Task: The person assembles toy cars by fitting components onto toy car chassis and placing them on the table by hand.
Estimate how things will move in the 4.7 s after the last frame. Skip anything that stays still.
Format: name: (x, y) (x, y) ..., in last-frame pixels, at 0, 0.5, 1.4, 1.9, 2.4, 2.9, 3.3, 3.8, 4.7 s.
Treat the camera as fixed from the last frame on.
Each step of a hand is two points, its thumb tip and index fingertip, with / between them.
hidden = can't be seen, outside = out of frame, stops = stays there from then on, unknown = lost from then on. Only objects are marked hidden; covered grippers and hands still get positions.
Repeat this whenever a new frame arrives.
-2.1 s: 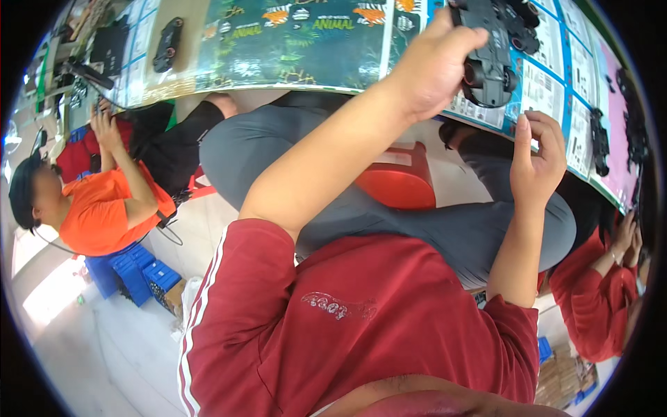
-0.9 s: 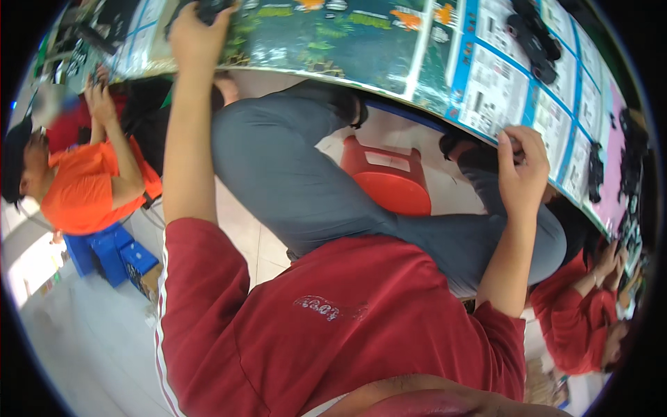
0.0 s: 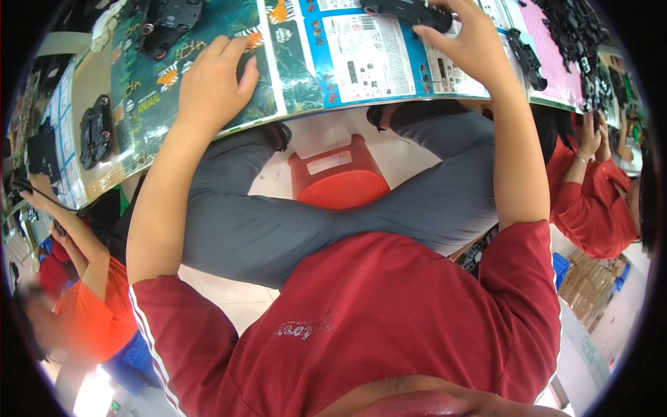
black toy car chassis with wheels: (409, 11) (528, 61) (528, 57) (522, 56) (296, 70) (288, 83) (237, 79) (70, 184) (86, 146)
black toy car body shell: (526, 58) (528, 61) (531, 65) (525, 61) (301, 86) (285, 97) (233, 94) (71, 190) (90, 149)
left hand: (253, 62)/(248, 44) (249, 57)/(247, 38) (248, 56)/(246, 38) (254, 59)/(251, 43) (296, 61)/(326, 62) (278, 72)/(300, 70) (210, 72)/(233, 59) (58, 190)/(62, 180) (78, 167)/(76, 158)
right hand: (429, 27)/outside (523, 68)/(531, 48) (531, 72)/(545, 63) (520, 68)/(535, 59) (323, 118)/(343, 61) (327, 126)/(343, 105) (375, 92)/(386, 96) (387, 75)/(396, 77) (382, 76)/(389, 77)

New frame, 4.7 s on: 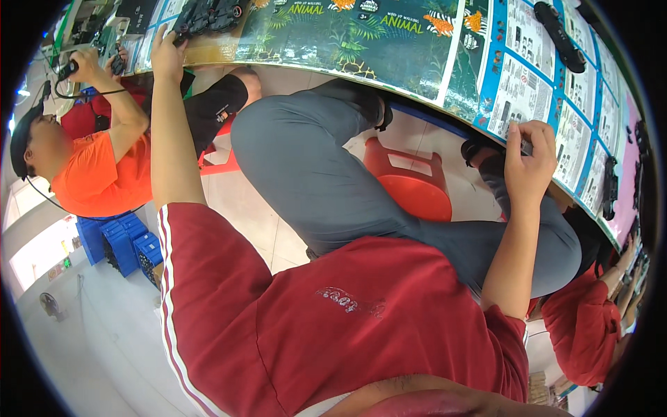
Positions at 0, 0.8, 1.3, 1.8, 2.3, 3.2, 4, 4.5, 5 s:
black toy car chassis with wheels: (191, 18) (181, 29) (182, 27) (195, 21) (149, 36) (426, 43) (432, 38) (532, 28) (532, 28)
black toy car body shell: (193, 23) (181, 34) (183, 33) (197, 26) (152, 42) (428, 56) (432, 50) (411, 31) (424, 39)
black toy car chassis with wheels: (560, 36) (560, 36) (560, 36) (560, 36) (560, 36) (560, 36) (560, 36) (569, 51) (576, 83)
left hand: (173, 32)/(174, 23) (191, 37)/(171, 36) (191, 36)/(169, 37) (178, 25)/(177, 36) (147, 37)/(150, 36) (435, 69)/(441, 35) (436, 59)/(441, 41) (418, 40)/(426, 44) (430, 50)/(433, 48)
right hand: (516, 126)/(520, 130) (513, 125)/(519, 128) (513, 126)/(520, 128) (514, 127)/(521, 130) (512, 128)/(518, 129) (445, 98)/(473, 54) (449, 91)/(482, 48) (569, 57)/(582, 43) (573, 87)/(589, 85)

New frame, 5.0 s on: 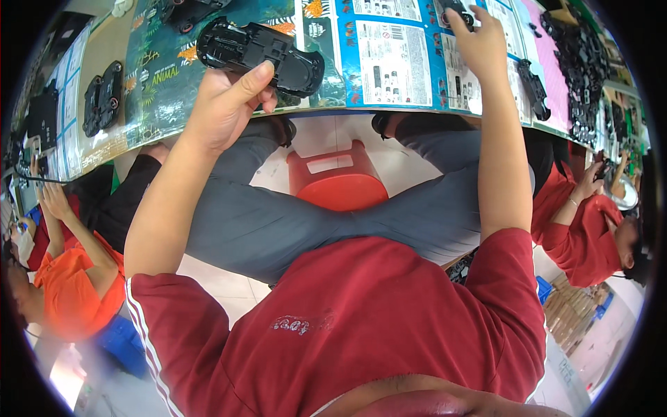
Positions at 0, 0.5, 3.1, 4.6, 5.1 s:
black toy car body shell: (261, 56) (274, 57) (67, 136) hidden (86, 121)
black toy car chassis with wheels: (456, 13) (339, 36) (64, 128) hidden (84, 119)
left hand: (267, 65)/(275, 59) (282, 71)/(288, 58) (56, 132)/(60, 124) (274, 46)/(271, 41) (257, 53)/(255, 48)
right hand: (454, 17)/(471, 8) (370, 75)/(376, 30) (372, 57)/(371, 46) (382, 45)/(381, 30) (359, 28)/outside

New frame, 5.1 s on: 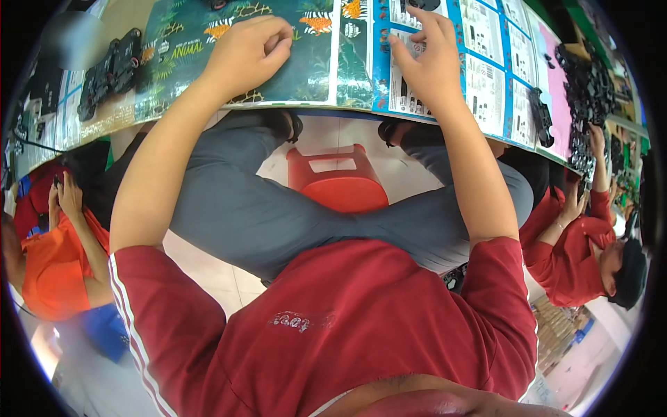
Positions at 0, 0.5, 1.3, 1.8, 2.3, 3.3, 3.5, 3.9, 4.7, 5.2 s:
black toy car chassis with wheels: (423, 3) (425, 11) (472, 64) (548, 116) (547, 118) (344, 50) (237, 34) (100, 64) (85, 99) (107, 66)
black toy car body shell: (541, 117) (541, 117) (541, 117) (541, 117) (546, 127) (341, 64) (235, 46) (104, 74) (87, 103) (108, 71)
black toy car chassis with wheels: hidden hidden hidden hidden hidden hidden hidden hidden outside (415, 35)
left hand: (286, 43)/(285, 38) (286, 46)/(286, 40) (276, 44)/(279, 36) (275, 42)/(276, 35) (276, 40)/(276, 34) (346, 52)/(361, 52) (205, 21)/(246, 8) (84, 74)/(92, 62) (76, 102)/(84, 101) (101, 48)/(93, 40)
right hand: (391, 36)/(407, 8) (427, 22)/outside (483, 89)/(496, 66) (556, 128)/(566, 122) (543, 129)/(557, 122) (356, 107)/(388, 62) (375, 80)/(398, 91) (292, 11)/outside outside (427, 64)/(443, 36)

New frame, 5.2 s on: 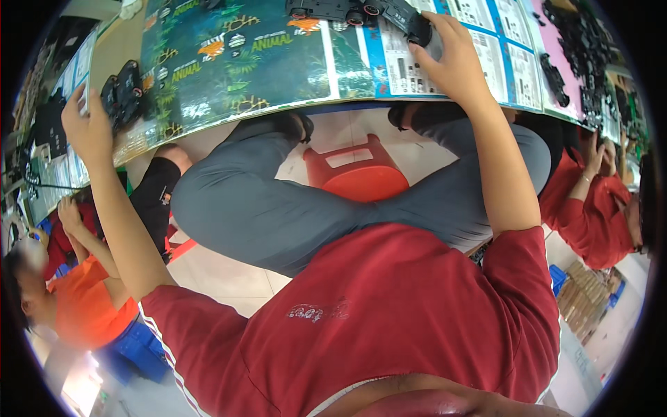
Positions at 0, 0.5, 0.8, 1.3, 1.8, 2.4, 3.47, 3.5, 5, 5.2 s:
black toy car chassis with wheels: (401, 18) (457, 32) (470, 28) (563, 80) (557, 84) (558, 78) (117, 86) (109, 88) (113, 58) (113, 58)
black toy car body shell: (554, 79) (554, 79) (554, 79) (554, 84) (553, 88) (554, 82) (122, 98) (114, 98) (116, 62) (116, 62)
black toy car chassis with wheels: (325, 8) (350, 13) outside outside outside outside outside outside (341, 12) (338, 13)
left hand: (99, 86)/(89, 82) (347, 35)/(351, 5) (302, 8)/outside (289, 10)/outside (289, 10)/outside (309, 10)/outside (104, 85)/(116, 73) (98, 82)/(108, 73) (310, 38)/(290, 8) (313, 37)/(292, 1)
right hand: (420, 44)/(428, 13) (451, 21)/(475, 20) (443, 28)/(461, 21) (555, 88)/(564, 75) (556, 97)/(564, 84) (554, 89)/(564, 81) (396, 57)/(406, 60) (396, 57)/(405, 59) (375, 7)/(387, 21) (371, 8)/(386, 26)

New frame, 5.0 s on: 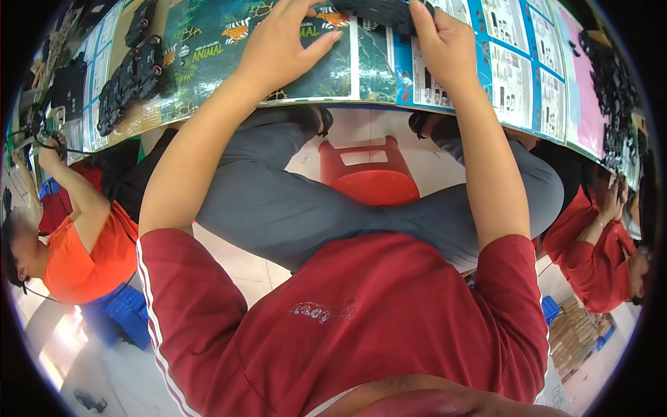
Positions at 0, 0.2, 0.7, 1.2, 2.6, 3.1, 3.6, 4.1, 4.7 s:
black toy car chassis with wheels: (375, 10) (372, 11) (365, 20) (362, 24) (310, 18) (311, 38) (290, 37) (109, 53) (112, 44)
black toy car body shell: hidden hidden hidden hidden (304, 48) (313, 54) (291, 51) (115, 62) (115, 50)
left hand: (339, 32)/outside (343, 31)/outside (352, 40)/outside (345, 42)/outside (262, 19)/(263, 7) (322, 51)/(334, 32) (283, 33)/(295, 24) (93, 56)/(92, 51) (115, 38)/(116, 46)
right hand: (410, 10)/(421, 26) (406, 11)/(419, 31) (400, 25)/outside (386, 44)/(390, 6) (342, 66)/(368, 22) (334, 88)/(351, 43) (349, 76)/(379, 76) (373, 60)/(384, 60) (366, 66)/(375, 58)

